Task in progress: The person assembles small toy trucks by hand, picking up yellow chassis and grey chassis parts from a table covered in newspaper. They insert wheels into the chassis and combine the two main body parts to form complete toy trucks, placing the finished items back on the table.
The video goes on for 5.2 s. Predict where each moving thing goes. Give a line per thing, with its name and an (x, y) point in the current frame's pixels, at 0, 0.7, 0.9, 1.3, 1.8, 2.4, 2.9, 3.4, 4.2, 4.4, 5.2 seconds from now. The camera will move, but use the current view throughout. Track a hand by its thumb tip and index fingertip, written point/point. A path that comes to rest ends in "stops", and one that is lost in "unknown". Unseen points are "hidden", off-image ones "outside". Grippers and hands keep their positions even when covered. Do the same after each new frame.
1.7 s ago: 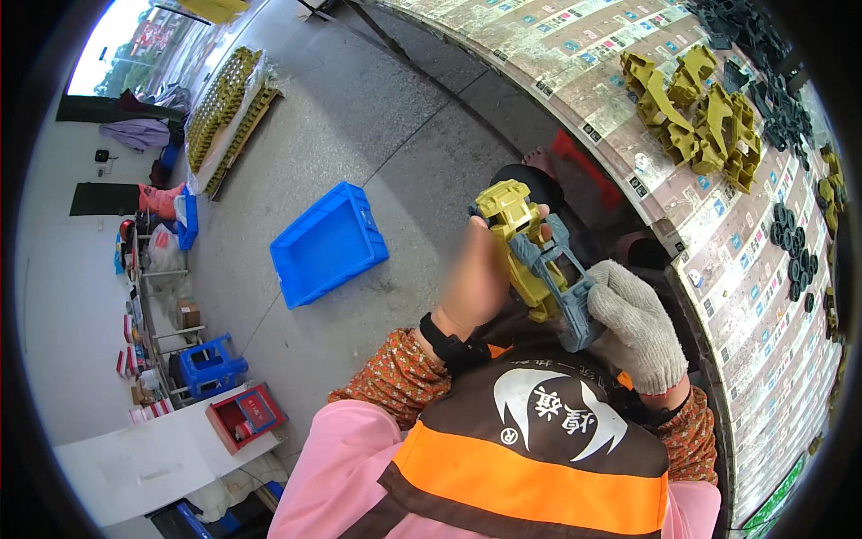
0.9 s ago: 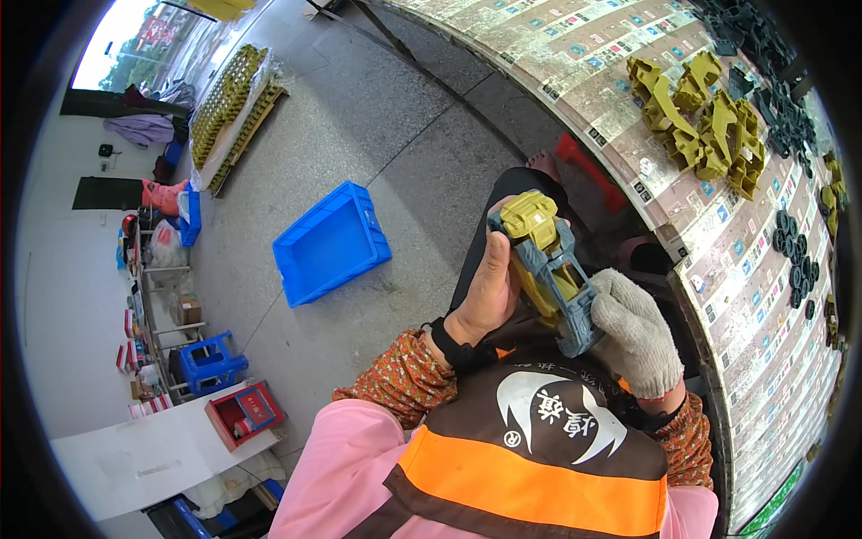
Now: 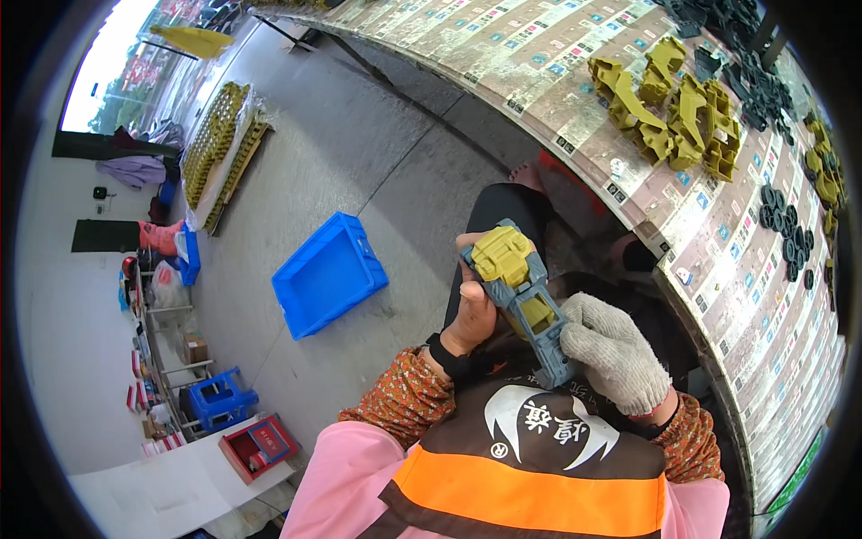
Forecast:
grey toy truck body frame: (532, 310) (540, 303) (541, 299) (547, 293) (542, 300) (540, 301) (537, 293) (551, 302) (555, 301) (559, 289) (544, 280)
left hand: (457, 295)/(520, 244) (468, 289)/(530, 247) (474, 277)/(537, 245) (487, 266)/(532, 234) (499, 295)/(512, 235) (505, 323)/(509, 235) (475, 274)/(520, 236) (463, 265)/(514, 230) (487, 262)/(505, 222) (502, 245)/(519, 229) (495, 227)/(525, 236)
right hand: (559, 336)/(559, 337) (569, 322)/(569, 330) (570, 314)/(568, 322) (576, 299)/(567, 302) (570, 308)/(560, 312) (566, 325)/(565, 311) (570, 313)/(570, 312) (578, 309)/(573, 324) (577, 292)/(572, 302) (582, 290)/(571, 273) (573, 266)/(558, 270)

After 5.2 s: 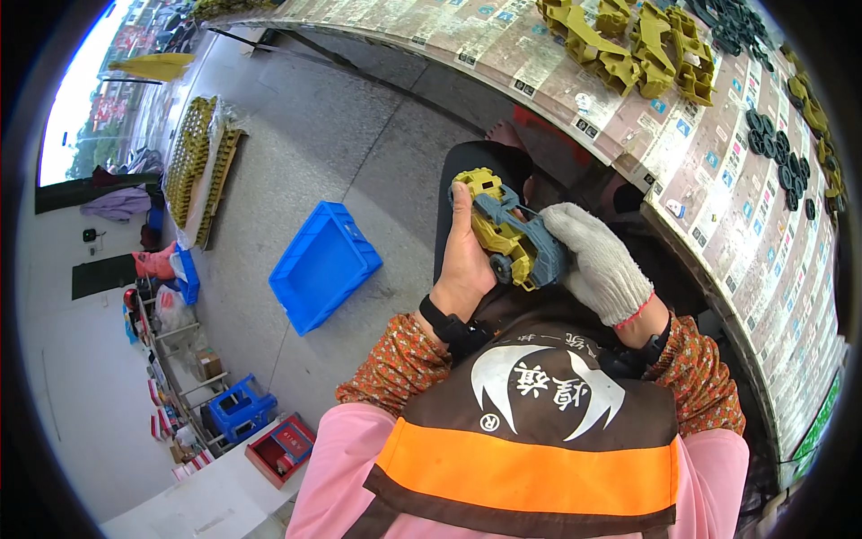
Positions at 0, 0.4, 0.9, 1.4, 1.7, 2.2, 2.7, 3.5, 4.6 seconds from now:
yellow toy chassis with wheels: (494, 229) (495, 231) (499, 236) (496, 239) (495, 236) (495, 234) (490, 227) (497, 226) (517, 209)
grey toy truck body frame: (524, 232) (521, 228) (526, 236) (519, 237) (515, 236) (513, 232) (513, 221) (526, 221) (565, 185)
left hand: (463, 184)/(498, 189) (477, 186)/(502, 190) (466, 183)/(517, 194) (465, 183)/(521, 196) (465, 184)/(516, 195) (464, 181)/(509, 190) (450, 183)/(462, 178) (456, 183)/(462, 170) (460, 176)/(522, 162)
right hand: (553, 212)/(537, 219) (550, 239)/(533, 213) (559, 231)/(540, 200) (546, 244)/(539, 206) (546, 254)/(536, 214) (550, 275)/(532, 220) (552, 273)/(542, 212) (552, 262)/(551, 206) (587, 248)/(584, 182)

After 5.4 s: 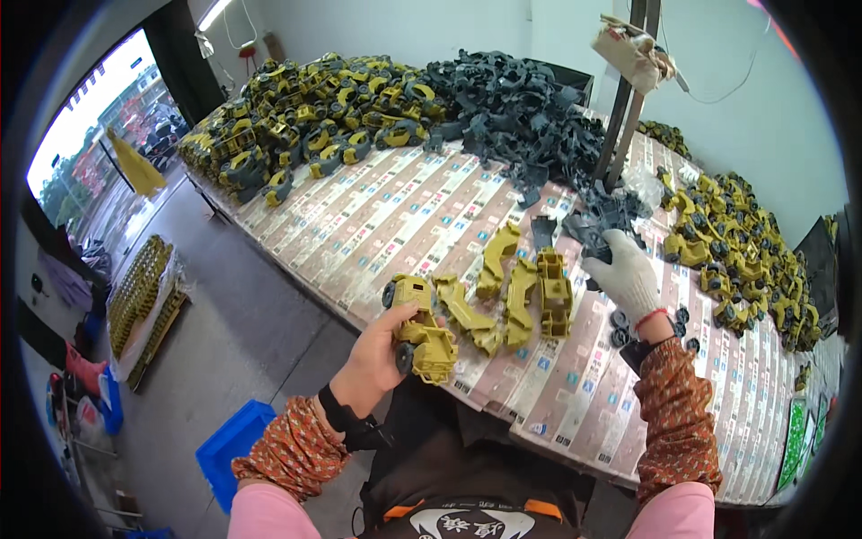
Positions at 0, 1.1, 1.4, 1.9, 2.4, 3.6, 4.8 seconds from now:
yellow toy chassis with wheels: (422, 330) (542, 191) (575, 201) (672, 263) (700, 251) hidden hidden
assembled yellow and grey toy truck: (326, 162) (326, 162) (326, 162) (326, 162) (326, 162) (326, 162) (340, 237)
left hand: (410, 302)/(433, 304) (531, 183)/(541, 175) (564, 194)/(579, 187) (672, 244)/(668, 242) (661, 236)/(659, 226) (318, 197)/(316, 184) (306, 232)/(319, 249)
right hand: (593, 258)/(607, 239) (622, 386)/(622, 359) (614, 392)/(618, 365) (604, 428)/(606, 405) (603, 430)/(605, 416) (609, 430)/(615, 418) (606, 426)/(613, 413)

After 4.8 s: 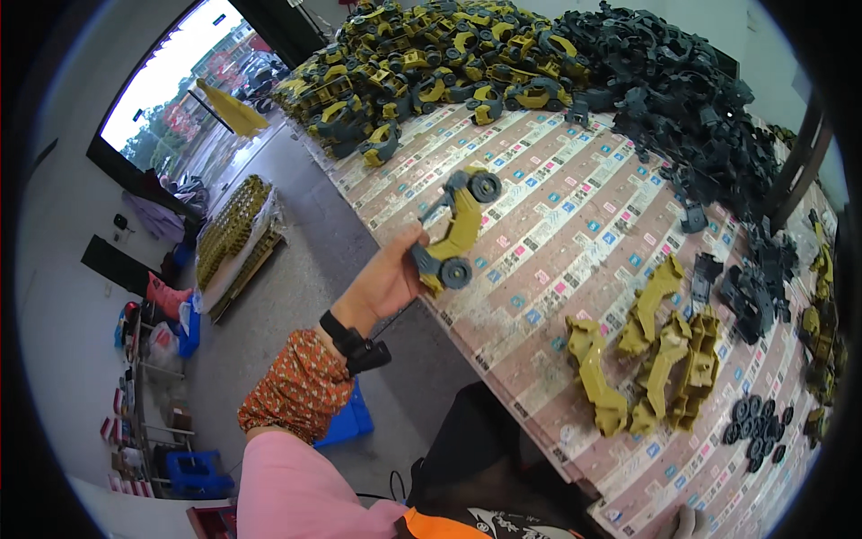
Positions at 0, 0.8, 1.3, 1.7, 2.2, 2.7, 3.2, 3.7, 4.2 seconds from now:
assembled yellow and grey toy truck: (454, 230) (508, 469) (509, 514) (510, 514) (515, 506) (511, 509) (505, 520) (493, 518) (480, 505)
left hand: (409, 222)/(425, 245) (478, 509)/(470, 483) (486, 534)/(467, 522) (488, 536)/(468, 521) outside/(481, 518) outside/(476, 522) (470, 529)/(481, 507) (478, 511)/(498, 482) (473, 488)/(486, 472)
right hand: (672, 517)/(685, 504) (566, 528)/(597, 484) outside/(556, 481) outside/(556, 479) (541, 521)/(558, 472) (532, 513)/(552, 468) (543, 509)/(543, 475) (528, 496)/(537, 467) (507, 512)/(519, 478)

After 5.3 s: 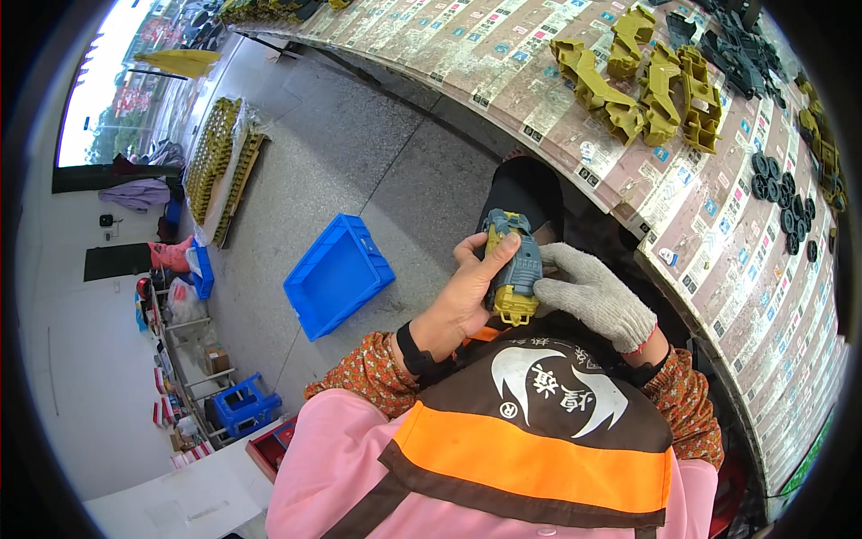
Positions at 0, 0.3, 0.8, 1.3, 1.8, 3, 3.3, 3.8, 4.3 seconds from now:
assembled yellow and grey toy truck: (512, 267) (512, 266) (509, 258) (507, 253) (504, 238) (478, 233) (473, 228) (466, 182) (446, 98)
left hand: (511, 234)/(493, 237) (510, 235)/(492, 234) (504, 238)/(486, 224) (495, 241)/(486, 217) (484, 245)/(482, 205) (439, 230)/(501, 218) (431, 225)/(494, 212) (432, 195)/(439, 150) (444, 125)/(409, 70)
right hand: (536, 288)/(528, 263) (536, 291)/(530, 265) (542, 292)/(525, 260) (549, 289)/(527, 255) (559, 274)/(538, 245) (562, 267)/(549, 240) (569, 264)/(555, 238) (625, 244)/(614, 218) (687, 256)/(681, 234)

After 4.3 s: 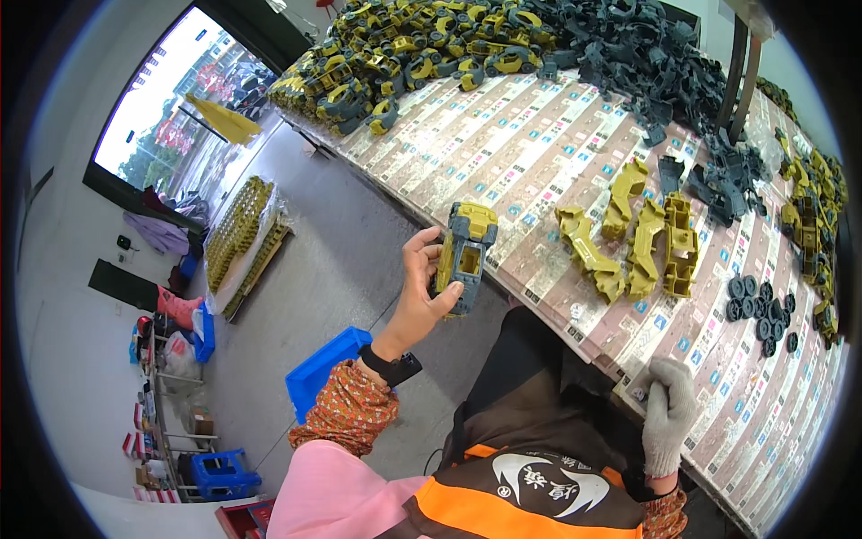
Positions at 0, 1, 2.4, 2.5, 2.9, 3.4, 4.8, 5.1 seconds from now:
assembled yellow and grey toy truck: (463, 259) (471, 161) (480, 104) stops
yellow toy chassis without wheels: (680, 245) (680, 245) (682, 242) (676, 239) (663, 266) (554, 376) (529, 362) (528, 356)
left hand: (459, 285)/(435, 230) (467, 146)/(457, 141) (479, 215)/(487, 199) (486, 250)/(497, 233) (578, 313)/(611, 289) (507, 378)/(574, 339) (492, 331)/(523, 312) (491, 349)/(510, 306)
right hand: (659, 387)/(654, 371) (645, 393)/(640, 375) (672, 273)/(708, 245) (664, 270)/(700, 243) (670, 328)/(686, 287) (596, 408)/(587, 396) (552, 419)/(584, 362) (555, 415)/(582, 358)

